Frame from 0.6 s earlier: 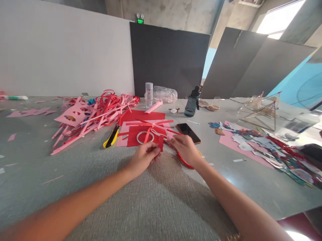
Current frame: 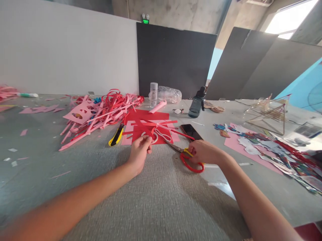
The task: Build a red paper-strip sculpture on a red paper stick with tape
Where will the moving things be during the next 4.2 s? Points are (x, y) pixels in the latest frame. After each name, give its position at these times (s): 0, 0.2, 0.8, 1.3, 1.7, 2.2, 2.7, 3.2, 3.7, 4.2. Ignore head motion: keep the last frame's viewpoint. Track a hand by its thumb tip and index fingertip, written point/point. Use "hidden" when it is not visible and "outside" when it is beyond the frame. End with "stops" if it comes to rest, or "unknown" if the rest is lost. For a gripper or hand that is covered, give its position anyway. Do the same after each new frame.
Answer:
scissors with red and yellow handles: (185, 155) (183, 147) (164, 150) (163, 152) (162, 153) (162, 153) (161, 153) (162, 153) stops
red paper strip: (149, 136) (146, 135) (140, 132) (143, 133) (141, 131) (144, 132) (144, 131) (144, 131) (145, 130) (147, 130)
left hand: (154, 138)/(151, 141) (150, 136)/(147, 139) (145, 135)/(144, 138) (147, 137)/(146, 139) (148, 139)/(147, 140) (150, 140)/(149, 141) (150, 138)/(149, 142) (151, 138)/(149, 142) (154, 140)/(152, 144) (156, 141)/(153, 146)
right hand: (192, 159)/(193, 157) (185, 152)/(188, 152) (167, 152)/(175, 157) (164, 155)/(173, 160) (164, 157)/(173, 161) (165, 156)/(173, 160) (165, 157)/(174, 161) (160, 160)/(169, 160) (160, 156)/(171, 160) (159, 158)/(168, 158)

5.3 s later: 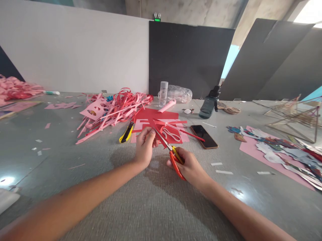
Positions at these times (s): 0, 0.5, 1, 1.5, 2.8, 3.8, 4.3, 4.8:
red paper strip: (154, 127) (155, 128) (156, 129) (160, 132) (160, 139) (165, 136) (163, 145) (162, 146)
left hand: (157, 130)/(155, 137) (158, 132)/(157, 140) (159, 134)/(157, 142) (164, 140)/(161, 148) (159, 133)/(168, 144) (165, 141)/(165, 153) (163, 135)/(159, 147) (160, 133)/(162, 143)
right hand: (165, 161)/(175, 162) (165, 161)/(174, 162) (164, 162)/(175, 164) (165, 161)/(175, 164) (164, 163)/(171, 168) (170, 161)/(167, 161) (169, 160)/(171, 166) (168, 159)/(171, 170)

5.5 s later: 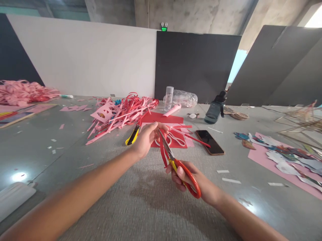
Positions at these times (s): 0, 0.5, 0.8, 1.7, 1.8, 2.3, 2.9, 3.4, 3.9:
red paper strip: (164, 149) (167, 149) (165, 148) (165, 149) (164, 149) (164, 147) (169, 144) (170, 145) (171, 147)
left hand: (159, 123)/(166, 131) (159, 123)/(161, 131) (159, 124)/(162, 130) (161, 120)/(170, 125) (160, 120)/(170, 126) (163, 129)/(169, 124) (164, 127)/(166, 122) (168, 133)/(169, 123) (168, 133)/(168, 124)
right hand: (176, 166)/(170, 175) (174, 167)/(173, 177) (172, 165)/(175, 176) (179, 165)/(172, 175) (180, 165)/(172, 175) (181, 164)/(172, 174) (182, 163)/(173, 173) (182, 167)/(174, 176) (180, 170)/(178, 178)

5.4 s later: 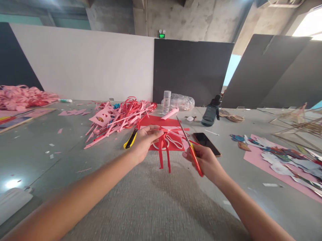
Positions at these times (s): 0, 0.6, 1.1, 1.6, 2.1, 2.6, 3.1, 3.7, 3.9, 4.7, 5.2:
scissors with red and yellow handles: (191, 149) (192, 162) (210, 163) stops
red paper stick with paper-strip sculpture: (175, 134) (175, 134) (175, 134) (175, 134) (175, 134) (175, 134) (175, 134) (180, 135) (179, 135) (184, 113) (164, 132)
red paper strip: (168, 153) (174, 171) (193, 170) (195, 176) (196, 173) (198, 173) (200, 173) (198, 145) (198, 147) (199, 153) (189, 160)
narrow red paper strip: (160, 153) (168, 169) (169, 174) (173, 166) (140, 155) (138, 157) (138, 157) hidden hidden hidden hidden
yellow and black utility knife: (131, 139) (131, 139) (131, 139) (131, 139) (129, 141) (127, 142) (137, 149) stops
left hand: (164, 133)/(159, 129) (173, 144)/(170, 146) (173, 146)/(169, 142) (167, 141)/(165, 143) (142, 135)/(145, 131) (133, 137)/(134, 130) (145, 143)/(144, 139) (161, 148)/(163, 148) (163, 147)/(164, 150) (164, 139)/(166, 140) (174, 143)/(181, 144)
right hand: (181, 154)/(190, 159) (196, 161)/(198, 164) (182, 150)/(179, 156) (180, 154)/(178, 158) (181, 154)/(179, 158) (184, 153)/(181, 157) (185, 151)/(183, 155) (195, 145)/(191, 149) (197, 144)/(193, 145) (193, 141)/(191, 141) (177, 157)/(175, 157)

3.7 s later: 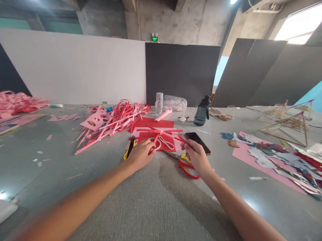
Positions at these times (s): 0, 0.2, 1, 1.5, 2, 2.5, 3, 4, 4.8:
red paper stick with paper-strip sculpture: (171, 135) (170, 136) (173, 114) (151, 133) (153, 132) (149, 137) (150, 144) (153, 158) (152, 159)
red paper strip: (188, 145) (188, 146) (189, 152) (178, 160) (183, 173) (177, 145) (182, 137) (176, 147) (174, 147)
left hand: (153, 149)/(156, 149) (156, 148)/(156, 151) (154, 141)/(157, 141) (161, 144)/(168, 144) (159, 144)/(164, 143) (152, 145)/(159, 148) unknown
right hand: (185, 144)/(181, 148) (188, 144)/(184, 145) (183, 140)/(182, 141) (166, 157)/(165, 157) (167, 156)/(170, 158) (177, 144)/(174, 155) (183, 135)/(193, 149) (166, 152)/(171, 165) (162, 153)/(163, 164)

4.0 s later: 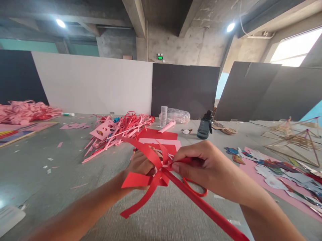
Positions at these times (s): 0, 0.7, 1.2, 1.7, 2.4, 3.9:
red paper stick with paper-strip sculpture: (162, 170) (162, 171) (162, 169) (148, 142) (152, 139) (150, 142)
red paper strip: (183, 161) (180, 161) (182, 156) (184, 130) hidden hidden
left hand: (158, 166)/(160, 168) (160, 172)/(161, 170) (161, 168)/(158, 166) (152, 142)/(151, 147) (155, 137)/(153, 133) (145, 134)/(146, 124)
right hand: (174, 165)/(178, 178) (170, 166)/(171, 177) (170, 158)/(179, 171) (194, 125)/(186, 129) (156, 161)/(158, 164) (163, 154)/(166, 156)

